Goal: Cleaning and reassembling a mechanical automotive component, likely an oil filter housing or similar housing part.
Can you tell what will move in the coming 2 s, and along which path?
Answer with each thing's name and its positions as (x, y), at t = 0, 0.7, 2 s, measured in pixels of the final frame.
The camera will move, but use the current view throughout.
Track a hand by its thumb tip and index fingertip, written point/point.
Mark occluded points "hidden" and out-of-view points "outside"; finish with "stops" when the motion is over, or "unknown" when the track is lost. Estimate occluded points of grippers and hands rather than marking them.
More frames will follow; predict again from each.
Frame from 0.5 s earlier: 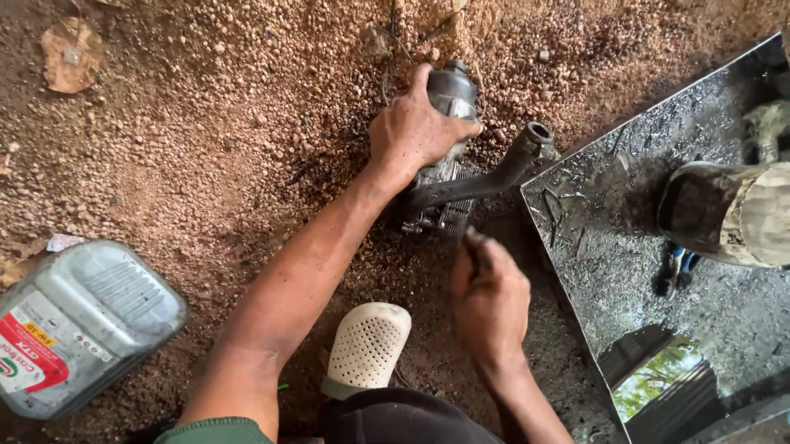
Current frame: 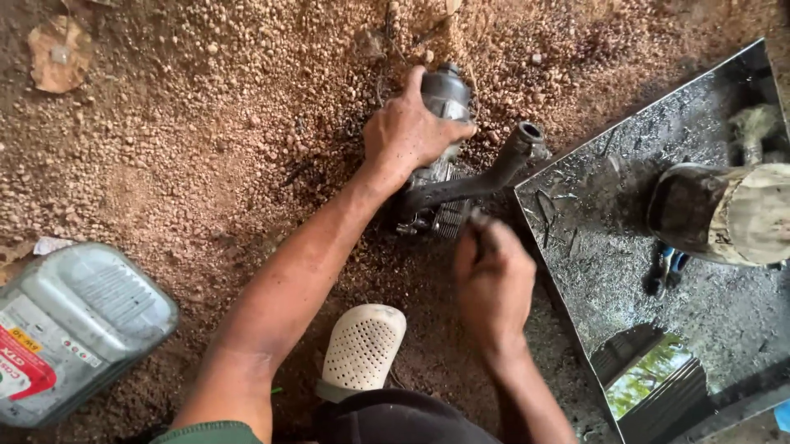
small dark metal hand tool: (475, 221) (472, 222) (432, 236)
right hand: (464, 231)/(461, 232) (470, 227)/(468, 229) (427, 247)/(430, 242)

